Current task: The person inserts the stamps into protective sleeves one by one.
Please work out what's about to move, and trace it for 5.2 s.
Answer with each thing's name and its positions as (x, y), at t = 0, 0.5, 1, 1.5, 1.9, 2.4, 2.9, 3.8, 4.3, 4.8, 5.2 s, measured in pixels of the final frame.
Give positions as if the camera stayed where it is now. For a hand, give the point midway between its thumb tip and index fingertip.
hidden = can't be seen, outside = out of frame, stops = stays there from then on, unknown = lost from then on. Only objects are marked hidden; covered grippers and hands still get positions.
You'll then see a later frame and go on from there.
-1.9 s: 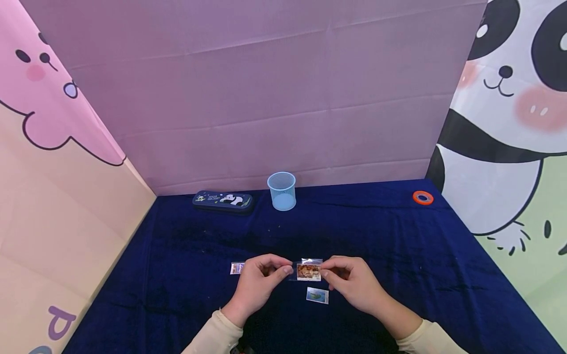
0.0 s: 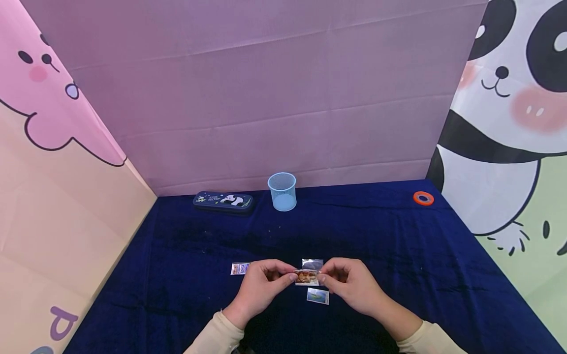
brown picture stamp: (307, 278) (306, 278) (304, 277) (300, 274) (291, 269) (282, 267) (278, 268) stops
clear plastic sleeve: (307, 277) (308, 277) (307, 277) (303, 274) (294, 268) (285, 266) (281, 267) (277, 269) stops
blue and green stamp: (318, 296) (318, 296) (318, 296) (318, 296) (318, 296) (318, 296) (318, 296) (318, 296) (319, 296) (317, 295) (322, 284)
left hand: (307, 270) (306, 270) (305, 268) (301, 266) (294, 262) (287, 259) (282, 260) (279, 260) (278, 260) (279, 259) (283, 260)
right hand: (328, 273) (328, 271) (328, 271) (329, 270) (331, 269) (333, 272) (334, 280) (333, 291) (334, 292) (334, 290) (337, 280)

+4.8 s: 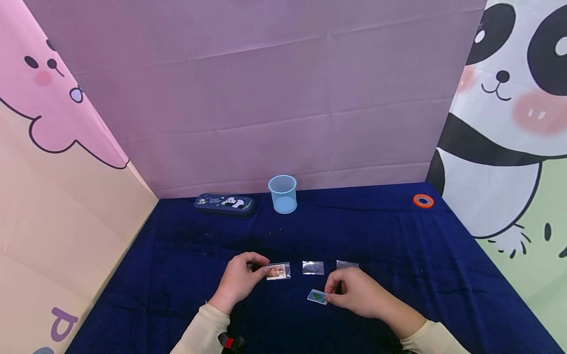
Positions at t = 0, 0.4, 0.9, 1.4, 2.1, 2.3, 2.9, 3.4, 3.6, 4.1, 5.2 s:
blue and green stamp: (318, 297) (323, 286) (337, 262) (347, 249) (358, 239) (358, 239) (356, 241) (356, 242) (355, 241) (350, 237) (330, 209)
clear plastic sleeve: (313, 267) (313, 267) (313, 267) (313, 267) (313, 267) (313, 267) (313, 267) (314, 269) (310, 263) (305, 239) (287, 207)
left hand: (280, 261) (284, 262) (291, 259) (305, 257) (319, 256) (320, 256) (319, 262) (319, 260) (318, 253) (311, 233) (292, 204)
right hand: (335, 293) (338, 282) (351, 259) (363, 246) (373, 234) (372, 235) (371, 238) (370, 238) (369, 238) (363, 233) (346, 204)

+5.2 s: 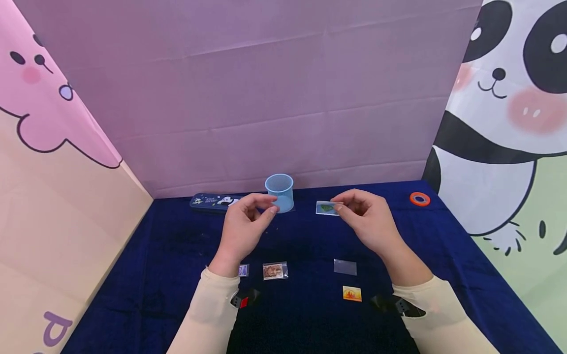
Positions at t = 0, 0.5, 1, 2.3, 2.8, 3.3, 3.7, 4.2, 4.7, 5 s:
blue and green stamp: (327, 208) (322, 210) (321, 209) (315, 214) stops
clear plastic sleeve: (283, 206) (285, 208) (290, 211) (292, 215) (292, 215) (293, 216) (294, 216) stops
left hand: (289, 204) (288, 205) (293, 210) (294, 212) (294, 212) (296, 213) (296, 213) stops
right hand: (343, 203) (341, 206) (340, 206) (334, 211) stops

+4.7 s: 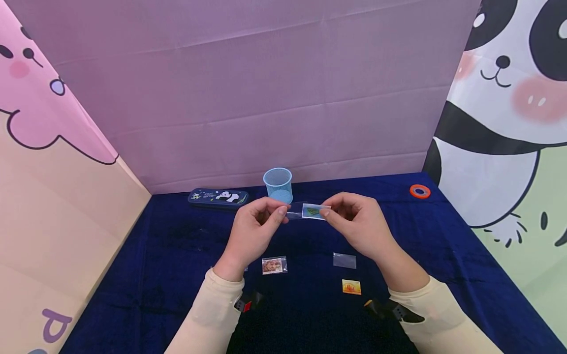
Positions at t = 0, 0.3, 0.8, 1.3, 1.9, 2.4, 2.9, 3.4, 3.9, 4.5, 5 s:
blue and green stamp: (314, 211) (313, 212) (312, 213) (311, 210) (308, 212) (307, 211) (306, 213) (306, 213) (304, 214) stops
clear plastic sleeve: (295, 210) (296, 212) (297, 212) (296, 212) (297, 212) (298, 211) (300, 213) (301, 213) (301, 214) (303, 217) (303, 218)

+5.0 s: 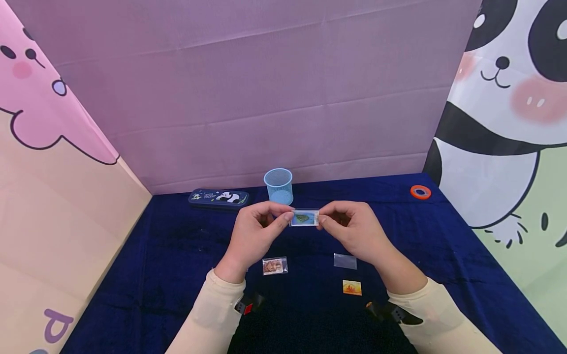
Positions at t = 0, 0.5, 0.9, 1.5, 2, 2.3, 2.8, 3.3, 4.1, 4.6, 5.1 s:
blue and green stamp: (304, 218) (303, 220) (303, 220) (302, 221) (301, 221) (302, 220) (304, 217) (306, 221) (310, 231) (312, 241) (314, 253)
clear plastic sleeve: (303, 218) (303, 220) (303, 220) (302, 221) (302, 221) (303, 220) (304, 217) (307, 221) (311, 231) (312, 241) (314, 253)
left hand: (302, 212) (303, 213) (302, 214) (302, 215) (302, 214) (304, 211) (304, 213) (307, 215) (311, 225) (314, 233) (316, 244)
right hand: (328, 218) (327, 219) (327, 218) (327, 218) (327, 219) (327, 219) (329, 218) (348, 237) (360, 257) (359, 267) (361, 273)

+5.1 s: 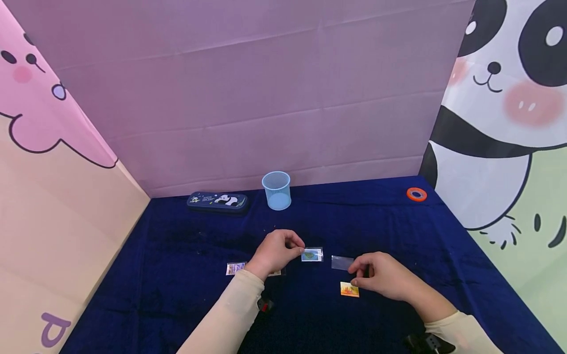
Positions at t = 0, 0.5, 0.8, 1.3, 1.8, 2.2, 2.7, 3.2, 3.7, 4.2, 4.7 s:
blue and green stamp: (312, 255) (311, 260) (311, 261) (310, 263) (309, 265) (308, 265) (310, 266) (310, 266) (310, 266) hidden hidden
clear plastic sleeve: (312, 255) (311, 260) (311, 261) (310, 263) (309, 265) (309, 265) (310, 266) (310, 266) (310, 266) hidden hidden
yellow and orange stamp: (349, 289) (349, 289) (349, 289) (349, 289) (350, 288) (351, 287) (353, 286) (356, 272) (365, 245) (377, 234) (376, 235)
left hand: (313, 246) (313, 250) (312, 253) (311, 255) (310, 256) (310, 255) (312, 253) (317, 251) (330, 254) (345, 252) (348, 255)
right hand: (358, 274) (358, 279) (359, 280) (359, 283) (360, 283) (359, 283) (362, 284) (364, 269) (374, 244) (386, 231) (386, 232)

